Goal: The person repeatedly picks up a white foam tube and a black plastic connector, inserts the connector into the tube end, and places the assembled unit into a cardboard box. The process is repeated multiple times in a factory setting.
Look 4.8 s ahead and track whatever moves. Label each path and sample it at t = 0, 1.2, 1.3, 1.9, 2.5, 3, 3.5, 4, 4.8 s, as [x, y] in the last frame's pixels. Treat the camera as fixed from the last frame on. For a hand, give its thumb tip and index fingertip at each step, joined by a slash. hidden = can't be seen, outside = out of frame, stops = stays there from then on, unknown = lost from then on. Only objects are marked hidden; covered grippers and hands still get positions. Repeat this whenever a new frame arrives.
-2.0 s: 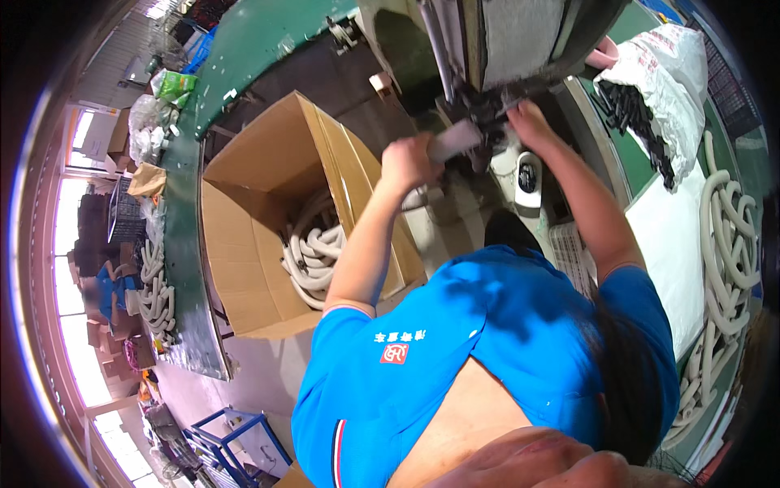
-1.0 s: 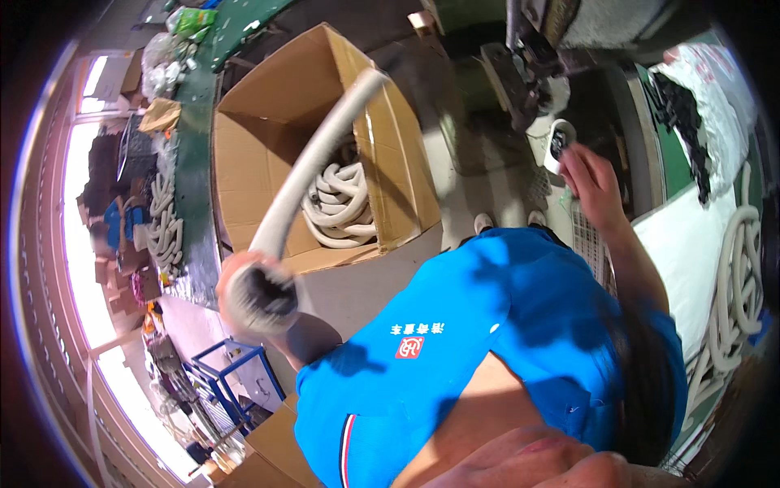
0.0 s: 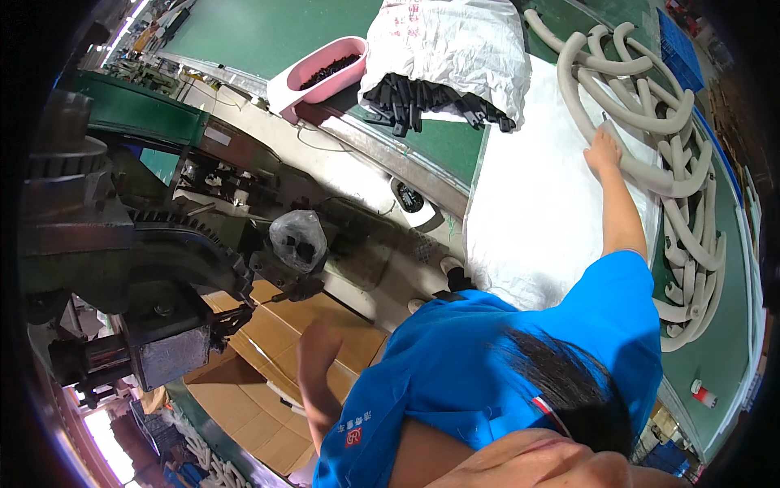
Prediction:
curved white foam tube: [602, 145] [318, 352] [323, 346] [324, 365] [292, 328] [308, 350] [314, 363] [319, 367] [287, 320]
black plastic connector: hidden [389, 187] [381, 209] [330, 292] [289, 269] [301, 292] [300, 308] [304, 310] [293, 254]
left hand: [339, 332]/[329, 313] [335, 372]/[307, 354] [338, 364]/[310, 348] [343, 375]/[321, 361] [306, 335]/[288, 327] [322, 355]/[305, 347] [327, 366]/[313, 362] [333, 369]/[317, 366] [299, 329]/[278, 319]
right hand: [584, 152]/[596, 132] [400, 175]/[391, 178] [387, 195]/[380, 200] [327, 281]/[331, 289] [272, 257]/[281, 253] [313, 243]/[318, 236] [297, 242]/[297, 236] [271, 286]/[281, 283] [283, 246]/[274, 235]

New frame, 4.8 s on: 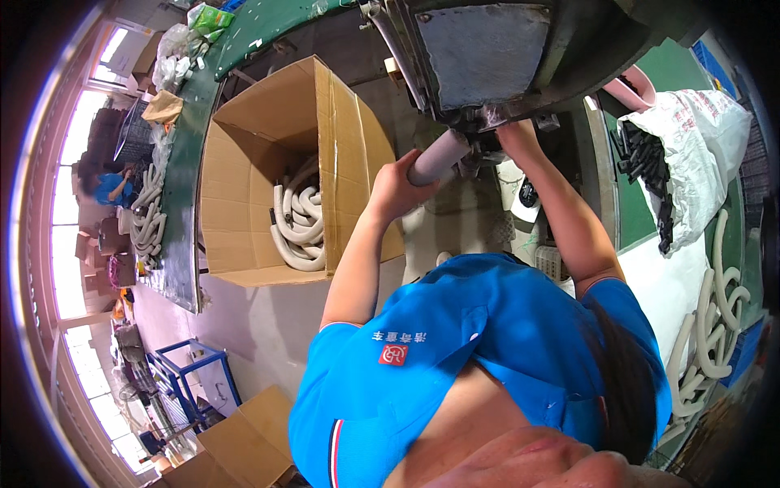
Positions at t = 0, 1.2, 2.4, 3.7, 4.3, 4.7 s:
curved white foam tube: [431, 165] [439, 154] [387, 256] [562, 267] [550, 267] [554, 275]
black plastic connector: [486, 131] [492, 140] [495, 289] hidden hidden hidden
left hand: [435, 182]/[421, 154] [429, 171]/[426, 145] [447, 281]/[449, 267] [566, 290]/[577, 219] [533, 317]/[548, 241] [558, 299]/[564, 201]
right hand: [490, 117]/[489, 103] [508, 117]/[501, 135] [480, 246]/[474, 279] [584, 284]/[597, 239] [550, 288]/[587, 258] [552, 262]/[561, 248]

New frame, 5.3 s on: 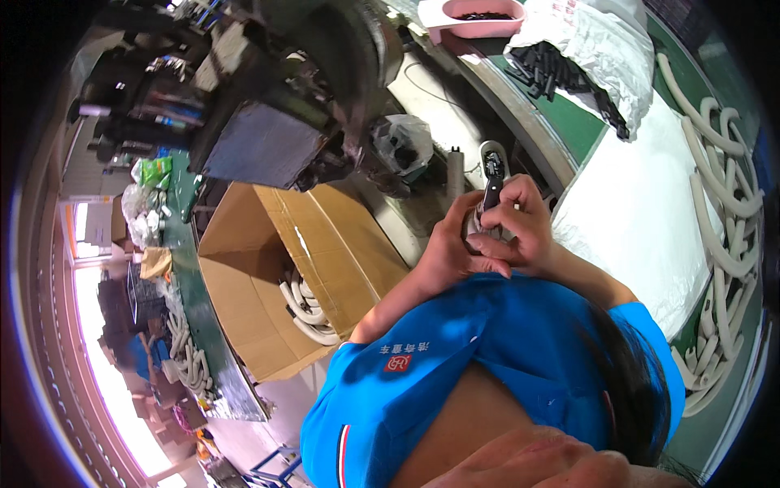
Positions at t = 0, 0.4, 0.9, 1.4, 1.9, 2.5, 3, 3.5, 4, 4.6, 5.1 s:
curved white foam tube: [473, 229] [487, 229] [496, 193] [462, 208] [459, 222] [464, 252] [412, 232] [362, 199] [380, 224] [389, 252] [391, 244]
black plastic connector: hidden hidden hidden [537, 92] [519, 102] [493, 190] [425, 184] [393, 155] [405, 172] [410, 200] [405, 188]
left hand: [506, 275]/[482, 192] [504, 245]/[485, 188] [504, 220]/[489, 151] [484, 221]/[464, 190] [480, 234]/[465, 213] [478, 262]/[468, 237] [427, 242]/[411, 222] [376, 210]/[363, 187] [392, 235]/[382, 211] [405, 262]/[394, 243] [410, 252]/[395, 231]
right hand: [476, 235]/[491, 221] [531, 175]/[533, 170] [499, 226]/[496, 175] [542, 99]/[540, 87] [529, 108]/[520, 102] [483, 165]/[479, 181] [405, 155]/[414, 171] [368, 138]/[373, 131] [404, 137]/[404, 146] [382, 156]/[382, 157] [380, 150]/[396, 162]

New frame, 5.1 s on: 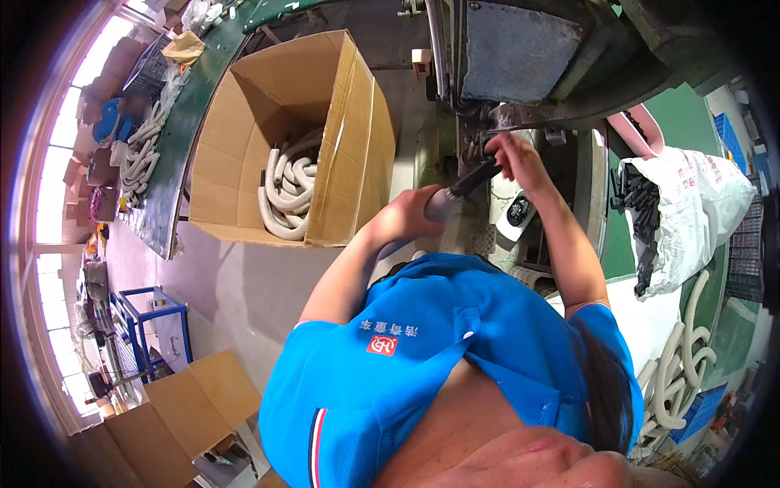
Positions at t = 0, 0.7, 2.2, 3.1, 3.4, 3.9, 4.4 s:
curved white foam tube: [436, 207] [449, 163] [418, 160] [277, 200] [277, 200] [277, 200] hidden
black plastic connector: [479, 174] [489, 150] [495, 161] [306, 152] [306, 152] [306, 152] hidden
left hand: [445, 227]/[445, 200] [454, 183]/[458, 163] [400, 177]/[409, 152] [270, 213]/[256, 194] [318, 225]/[314, 209] [342, 211]/[339, 193] [386, 229]/[389, 210]
right hand: [497, 131]/[495, 151] [491, 113]/[489, 121] [505, 141]/[502, 150] [500, 142]/[497, 143] [504, 139]/[506, 137] [486, 143]/[487, 137] [619, 250]/[625, 247]

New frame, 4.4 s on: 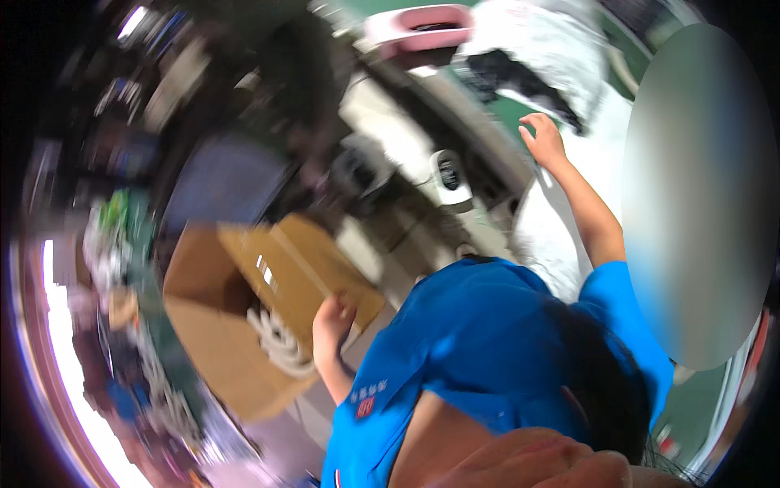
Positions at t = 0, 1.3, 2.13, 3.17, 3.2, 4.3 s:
curved white foam tube: hidden [433, 260] [378, 302] [330, 218] [331, 218] [335, 204]
black plastic connector: hidden hidden [407, 243] [356, 178] [358, 177] [382, 150]
left hand: [354, 306]/[344, 292] [392, 310]/[377, 271] [385, 311]/[371, 295] [338, 236]/[325, 220] [336, 235]/[325, 220] [337, 224]/[330, 215]
right hand: [530, 128]/[532, 121] [548, 117]/[551, 114] [395, 225]/[410, 229] [339, 158]/[338, 147] [340, 156]/[341, 148] [376, 146]/[377, 142]

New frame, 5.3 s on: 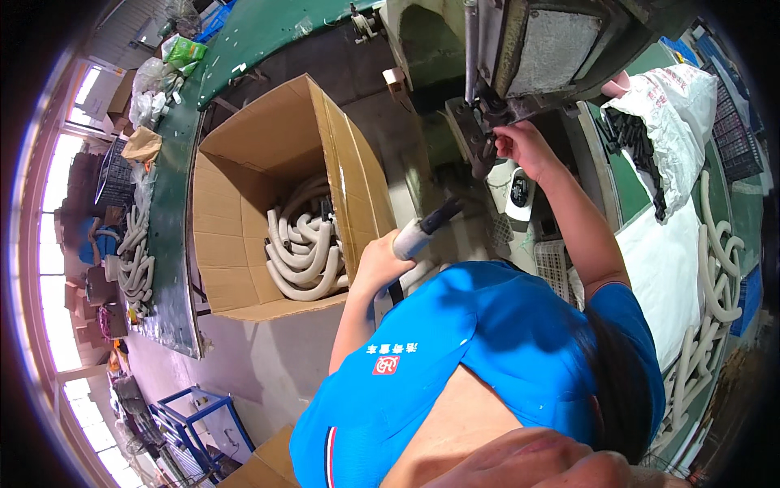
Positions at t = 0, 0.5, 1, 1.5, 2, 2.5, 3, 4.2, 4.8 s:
curved white foam tube: [407, 244] [410, 252] [501, 247] [565, 231] [601, 228] [605, 225] [558, 212] [529, 223] [500, 237]
black plastic connector: [442, 215] [537, 269] [357, 179] hidden hidden hidden hidden hidden hidden
black plastic connector: hidden hidden hidden hidden hidden hidden hidden [604, 182] [572, 188]
left hand: [413, 262]/[407, 239] [482, 270]/[484, 256] [421, 218]/[409, 203] [585, 228]/[570, 148] [609, 248]/[604, 185] [600, 257]/[609, 165] [546, 232]/[541, 205] [523, 245]/[518, 218] [497, 260]/[489, 235]
right hand: [502, 126]/[500, 128] [539, 228]/[516, 256] [603, 198]/[597, 193] [543, 286]/[543, 266] [598, 253]/[583, 210] [601, 233]/[619, 193] [579, 197]/[573, 192] [618, 168]/[600, 174] [586, 171]/[571, 179]

